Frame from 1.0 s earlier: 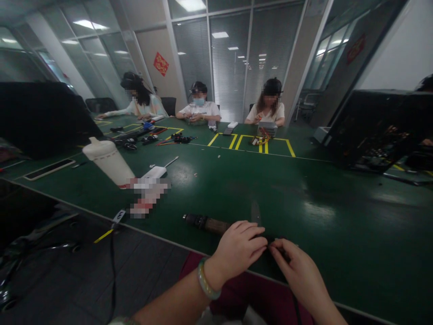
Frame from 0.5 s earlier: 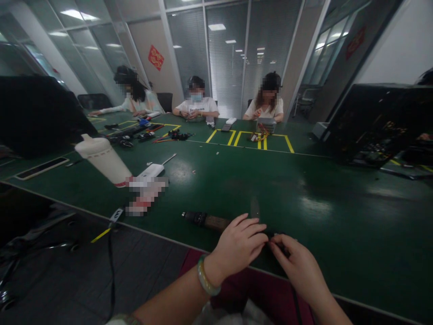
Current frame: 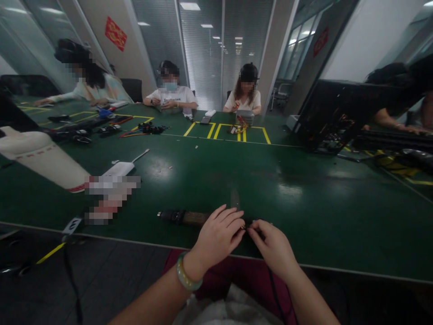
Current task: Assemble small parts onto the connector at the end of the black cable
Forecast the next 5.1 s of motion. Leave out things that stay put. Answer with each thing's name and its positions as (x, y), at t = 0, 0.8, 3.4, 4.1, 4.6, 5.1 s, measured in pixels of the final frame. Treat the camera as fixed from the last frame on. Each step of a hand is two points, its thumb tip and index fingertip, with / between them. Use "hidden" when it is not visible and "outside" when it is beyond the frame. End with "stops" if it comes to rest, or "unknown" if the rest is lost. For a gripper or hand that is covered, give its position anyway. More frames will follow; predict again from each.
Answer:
black and brown corded electric screwdriver: (202, 219) (202, 219) hidden hidden hidden (335, 191)
left hand: (243, 231)/(246, 227) (243, 230)/(246, 226) (238, 225)/(238, 211) (231, 195)/(230, 187) (222, 179)/(217, 170) (222, 179)/(217, 170)

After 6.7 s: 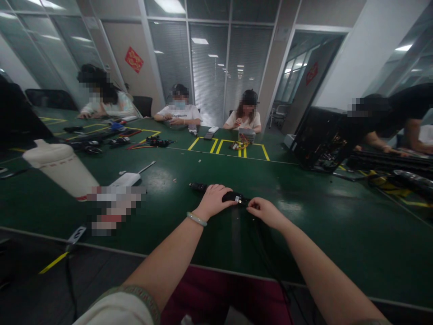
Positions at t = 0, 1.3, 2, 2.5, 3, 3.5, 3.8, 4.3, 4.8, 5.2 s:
left hand: (236, 202)/(233, 192) (244, 194)/(245, 191) (247, 194)/(247, 192) stops
right hand: (248, 209)/(249, 210) (250, 192)/(250, 194) (255, 198)/(255, 199) stops

